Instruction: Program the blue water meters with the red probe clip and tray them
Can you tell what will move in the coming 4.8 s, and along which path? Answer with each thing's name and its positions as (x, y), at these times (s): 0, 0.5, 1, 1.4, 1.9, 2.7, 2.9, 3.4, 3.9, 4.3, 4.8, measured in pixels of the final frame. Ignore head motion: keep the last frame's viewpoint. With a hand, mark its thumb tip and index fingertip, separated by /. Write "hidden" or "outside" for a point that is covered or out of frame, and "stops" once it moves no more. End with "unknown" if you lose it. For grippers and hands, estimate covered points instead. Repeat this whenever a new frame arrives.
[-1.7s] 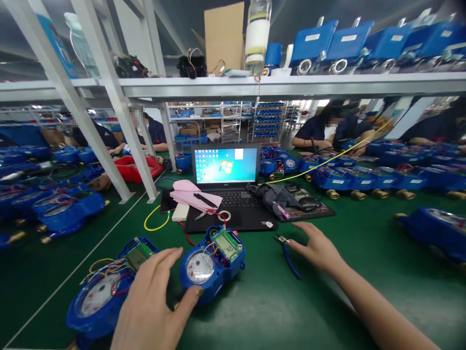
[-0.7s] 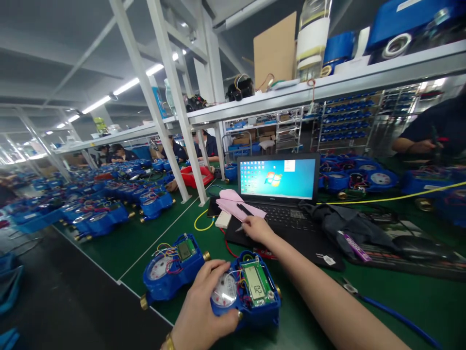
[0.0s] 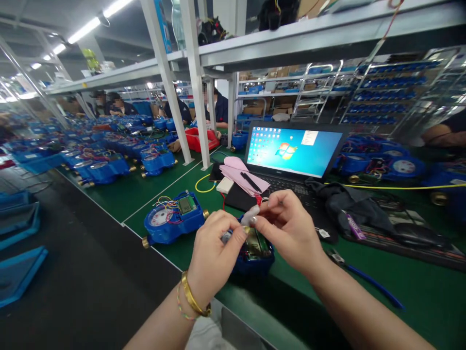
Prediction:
red probe clip with cable: (253, 210) (267, 214) (255, 218) (253, 216) (251, 216) (252, 221) (252, 219) stops
left hand: (245, 228)/(244, 240) (255, 252)/(245, 225) (261, 265)/(243, 224) (259, 266)/(244, 224) (261, 264)/(243, 225) (255, 257)/(240, 225) (256, 259)/(241, 226) (260, 259)/(243, 225) stops
right hand: (250, 218)/(267, 210) (263, 231)/(261, 227) (258, 243)/(256, 244) (257, 244)/(255, 244) (256, 243)/(254, 246) (255, 246)/(253, 252) (254, 244)/(252, 251) (256, 243)/(255, 248) stops

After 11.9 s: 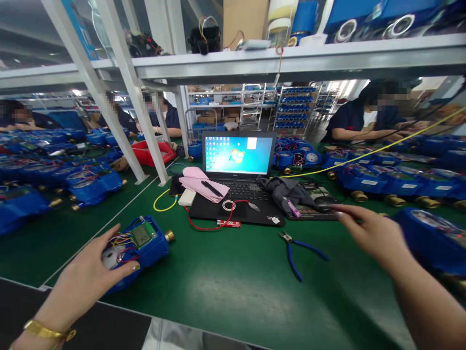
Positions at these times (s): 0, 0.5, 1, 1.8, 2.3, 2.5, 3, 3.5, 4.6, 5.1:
blue water meter with open circuit board: (133, 253) (146, 274) (208, 285) (210, 287) (212, 284) (210, 283) (211, 284) (208, 282) (210, 278) (210, 277)
red probe clip with cable: (252, 205) (252, 209) (223, 237) (221, 268) (222, 268) (223, 268) (222, 270) (220, 272) (222, 264) (222, 265)
left hand: (129, 248)/(118, 224) (146, 293)/(142, 243) (215, 335)/(202, 247) (224, 316)/(207, 255) (218, 304)/(206, 256) (218, 303)/(206, 257) (217, 302)/(207, 258) (211, 302)/(208, 259) (216, 299)/(209, 254) (216, 297)/(210, 252)
right hand: (340, 214)/(332, 209) (246, 212)/(248, 208) (231, 258)/(224, 239) (221, 287)/(224, 284) (223, 293)/(224, 289) (224, 289)/(225, 288) (222, 291)/(222, 290) (220, 290)/(225, 294) (223, 284)/(223, 284) (223, 285)/(223, 285)

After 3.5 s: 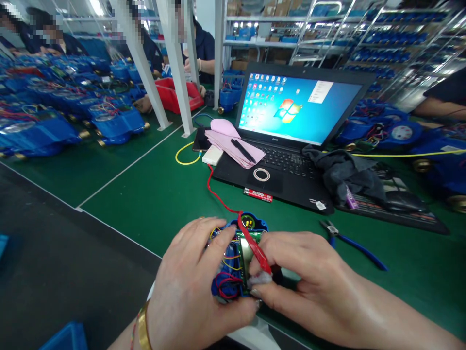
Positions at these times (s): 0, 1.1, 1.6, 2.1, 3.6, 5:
red probe clip with cable: (264, 267) (269, 258) (269, 260) (265, 264) (263, 262) (259, 261)
right hand: (254, 281)/(263, 291) (258, 275)/(261, 279) (257, 274)/(260, 278) (254, 274)/(262, 285) (256, 275)/(258, 284) (254, 275)/(262, 285)

